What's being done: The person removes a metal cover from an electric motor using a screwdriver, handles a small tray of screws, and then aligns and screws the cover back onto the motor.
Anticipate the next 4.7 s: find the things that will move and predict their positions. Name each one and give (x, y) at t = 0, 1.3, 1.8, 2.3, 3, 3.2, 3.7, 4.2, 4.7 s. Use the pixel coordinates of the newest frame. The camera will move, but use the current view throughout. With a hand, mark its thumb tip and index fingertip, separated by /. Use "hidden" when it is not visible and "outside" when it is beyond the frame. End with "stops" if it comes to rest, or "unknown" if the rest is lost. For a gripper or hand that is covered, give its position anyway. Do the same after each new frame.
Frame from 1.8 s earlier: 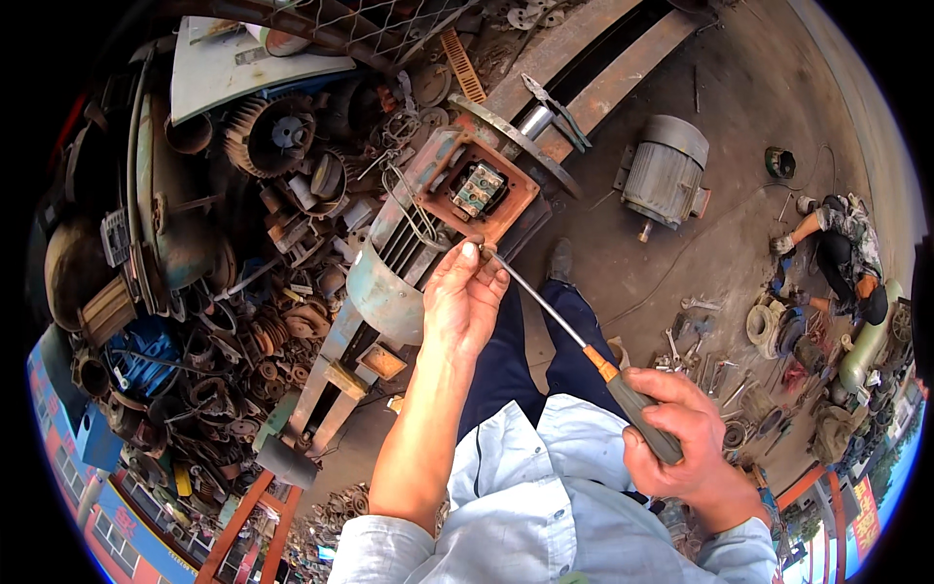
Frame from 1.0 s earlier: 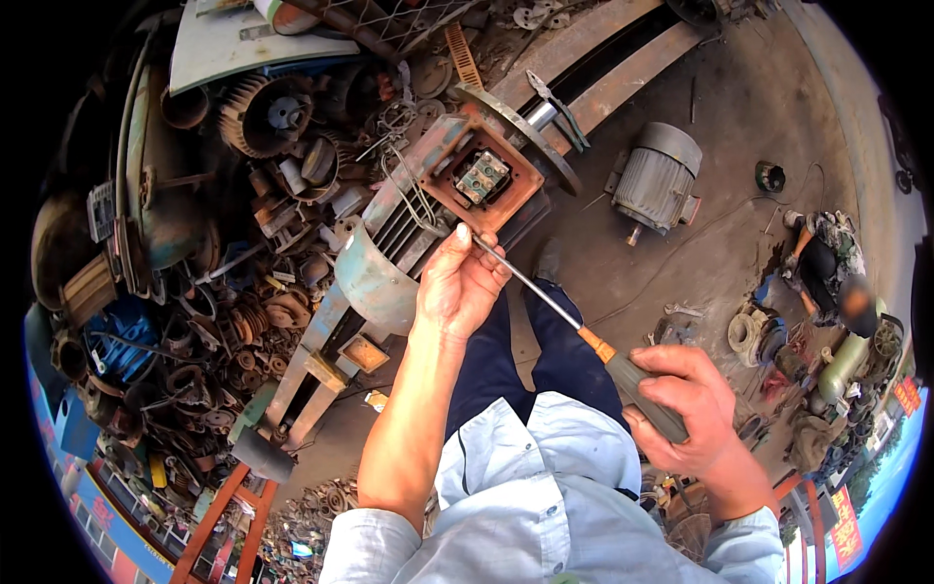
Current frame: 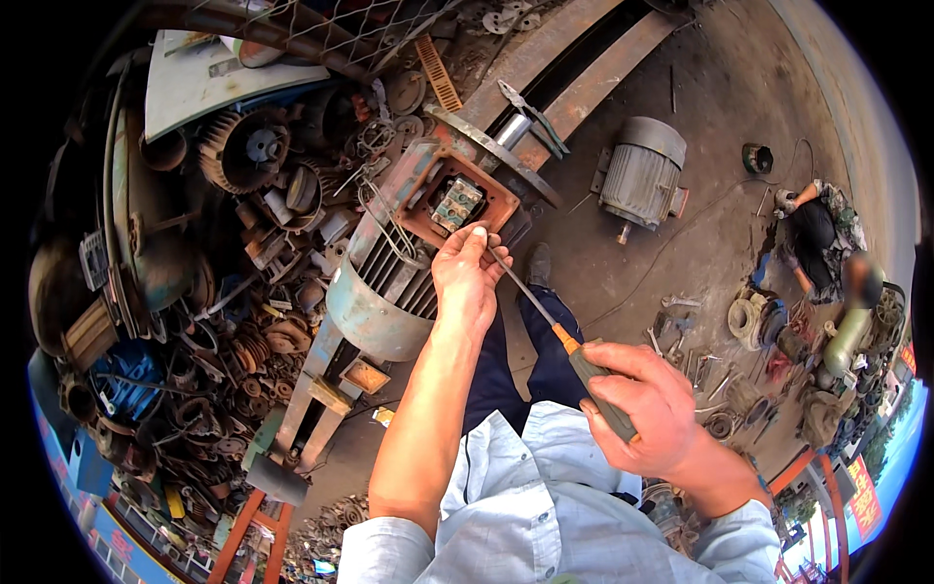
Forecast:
screwdriver with grey and orange handle: (566, 340) (577, 359) (548, 332) (538, 266) (519, 247) (520, 243) (506, 236) (492, 227) (487, 229)
left hand: (478, 228)/(485, 226) (483, 270)/(483, 256) (492, 244)/(492, 233) (489, 208)/(490, 195) (487, 212)/(488, 196) (484, 210)/(486, 195) (476, 242)/(471, 214) (470, 266)/(462, 252) (474, 261)/(468, 255)
right hand: (588, 399)/(596, 382) (605, 417)/(622, 399) (557, 396)/(577, 375) (534, 337)/(553, 310) (497, 320)/(509, 300) (488, 323)/(501, 301) (519, 269)/(527, 248) (536, 216)/(532, 197) (519, 219)/(490, 179)

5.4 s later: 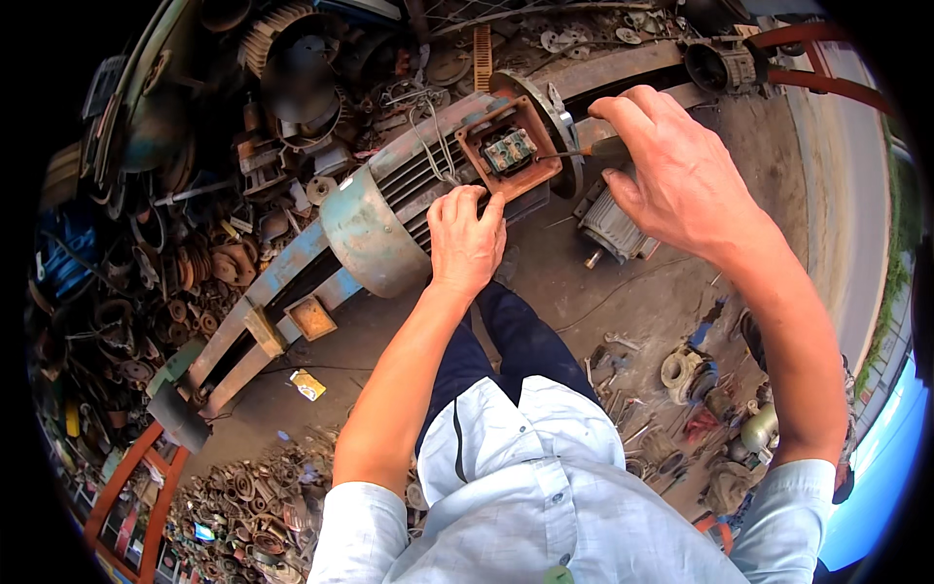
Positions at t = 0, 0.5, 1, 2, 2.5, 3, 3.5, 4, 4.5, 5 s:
screwdriver with grey and orange handle: (590, 149) (582, 147) (616, 148) (685, 149) (703, 92) (665, 107) (608, 134) (608, 152) (602, 145) (596, 139)
left hand: (496, 222)/(499, 200) (424, 337)/(418, 325) (405, 372)/(399, 366) (324, 306)/(320, 312) (363, 351)/(357, 346) (398, 375)/(395, 375) (347, 347)/(344, 354) (339, 295)/(337, 297) (404, 322)/(399, 321) (387, 163)/(386, 154)
right hand: (612, 154)/(628, 130) (627, 154)/(628, 130) (649, 142)/(641, 104) (713, 140)/(726, 114) (716, 81)/(736, 59) (696, 113)/(700, 83) (623, 143)/(635, 98) (615, 149)/(634, 126) (624, 146)/(631, 127) (615, 160)/(632, 133)

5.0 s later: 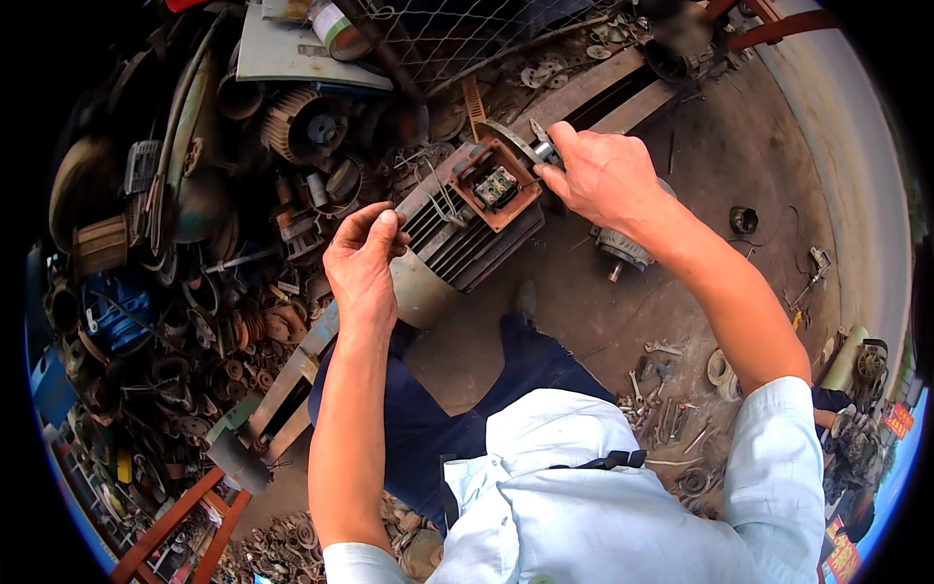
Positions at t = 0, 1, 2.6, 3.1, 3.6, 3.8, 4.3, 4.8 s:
screwdriver with grey and orange handle: (540, 161) (549, 204) (567, 229) (558, 237) (550, 244) (511, 243) (487, 219) (481, 213)
small metal screw: (395, 209) (430, 174) hidden hidden hidden hidden hidden hidden
left hand: (391, 213)/(391, 208) (416, 169)/(427, 180) (445, 158)/(447, 164) (486, 187)/(493, 178) (480, 211)/(489, 197) (468, 211)/(470, 200) (467, 204)/(463, 189) (468, 205)/(462, 188)
right hand: (560, 172)/(566, 146) (612, 231)/(641, 213) (548, 276)/(584, 254) (584, 263)/(606, 248) (537, 306)/(552, 279) (496, 307)/(505, 280) (464, 274)/(470, 251) (456, 263)/(460, 243)

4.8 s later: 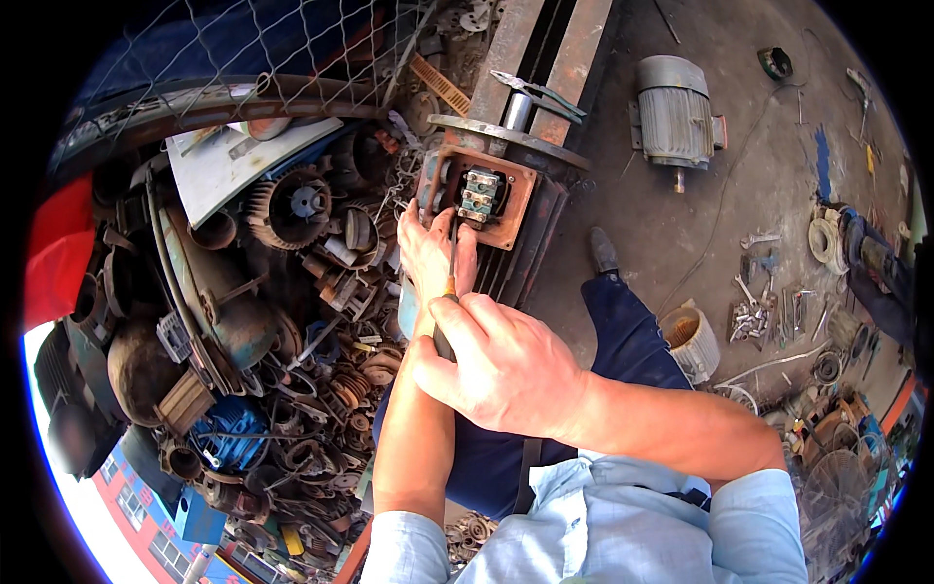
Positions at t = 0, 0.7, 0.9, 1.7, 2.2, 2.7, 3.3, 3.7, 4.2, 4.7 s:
left hand: (463, 228)/(448, 210) (457, 224)/(444, 205) (456, 222)/(444, 203) (458, 221)/(443, 202) (457, 223)/(441, 203) (434, 226)/(433, 202) (445, 237)/(444, 207) (397, 232)/(383, 208) (379, 244)/(366, 222) (388, 243)/(376, 220)
right hand: (448, 368)/(438, 348) (430, 376)/(426, 356) (430, 377)/(426, 355) (431, 378)/(429, 363) (436, 377)/(441, 366) (430, 314)/(427, 299) (357, 293)/(355, 279) (369, 287)/(365, 271) (401, 254)/(369, 245) (399, 264)/(367, 249)

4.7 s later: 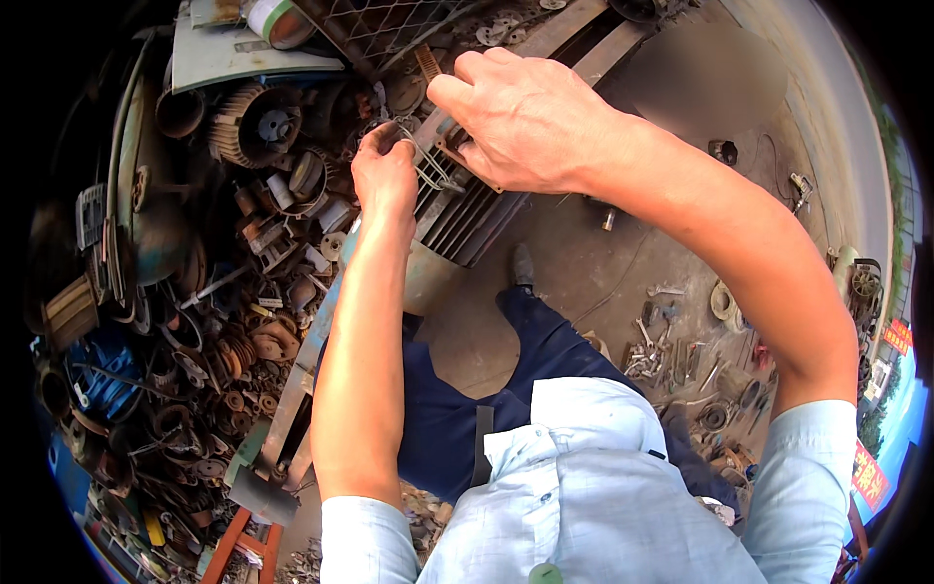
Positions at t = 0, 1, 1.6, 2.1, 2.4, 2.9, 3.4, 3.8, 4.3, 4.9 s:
left hand: (405, 143)/(393, 127) (469, 178)/(440, 136) (427, 134)/(390, 104) (387, 135)/(356, 121) (382, 134)/(353, 122) (387, 129)/(361, 117) (384, 131)/(364, 119) (384, 135)/(367, 121) (381, 140)/(366, 124) (396, 135)/(380, 122)
right hand: (474, 123)/(455, 99) (497, 146)/(470, 111) (481, 123)/(467, 98) (462, 124)/(458, 93) (470, 118)/(460, 89) (474, 120)/(477, 88) (481, 137)/(470, 106) (476, 129)/(470, 102) (459, 133)/(470, 114) (454, 148)/(453, 127)

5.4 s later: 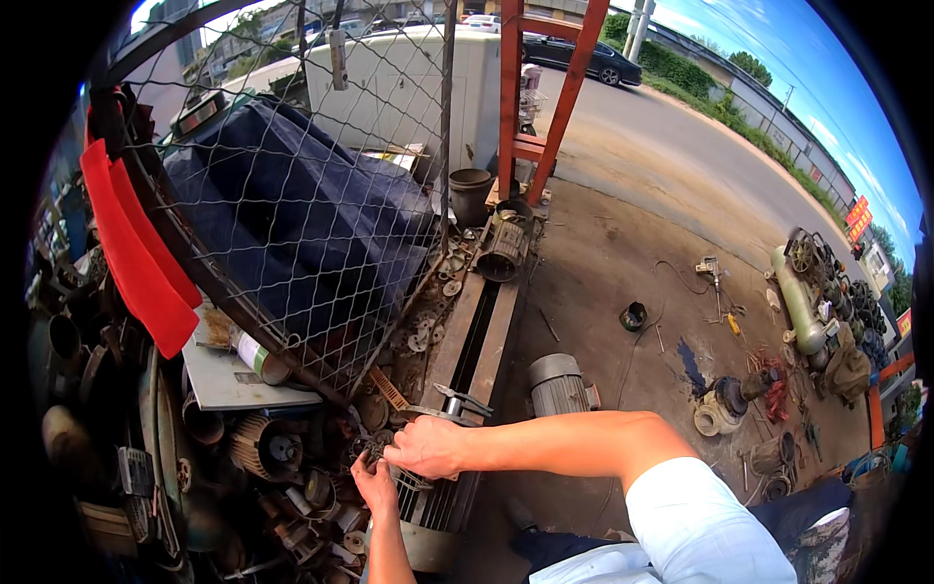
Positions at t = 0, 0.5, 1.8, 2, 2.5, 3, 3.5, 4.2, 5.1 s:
screwdriver with grey and orange handle: hidden hidden (414, 397) (421, 398) (422, 395) (432, 403) (451, 428) (534, 492) (515, 497)
small metal screw: hidden hidden hidden hidden hidden hidden outside (424, 485) (437, 487)
left hand: (381, 461)/(368, 451) (371, 464)/(357, 456) outside outside outside outside outside (412, 480)/(427, 482) (428, 477)/(434, 481)
right hand: (416, 462)/(410, 451) (413, 461)/(404, 443) (415, 391)/(393, 376) (405, 388)/(393, 367) (404, 390)/(391, 369) (426, 396)/(409, 381) (468, 417)/(473, 410) (566, 480)/(563, 481) (546, 510)/(546, 496)

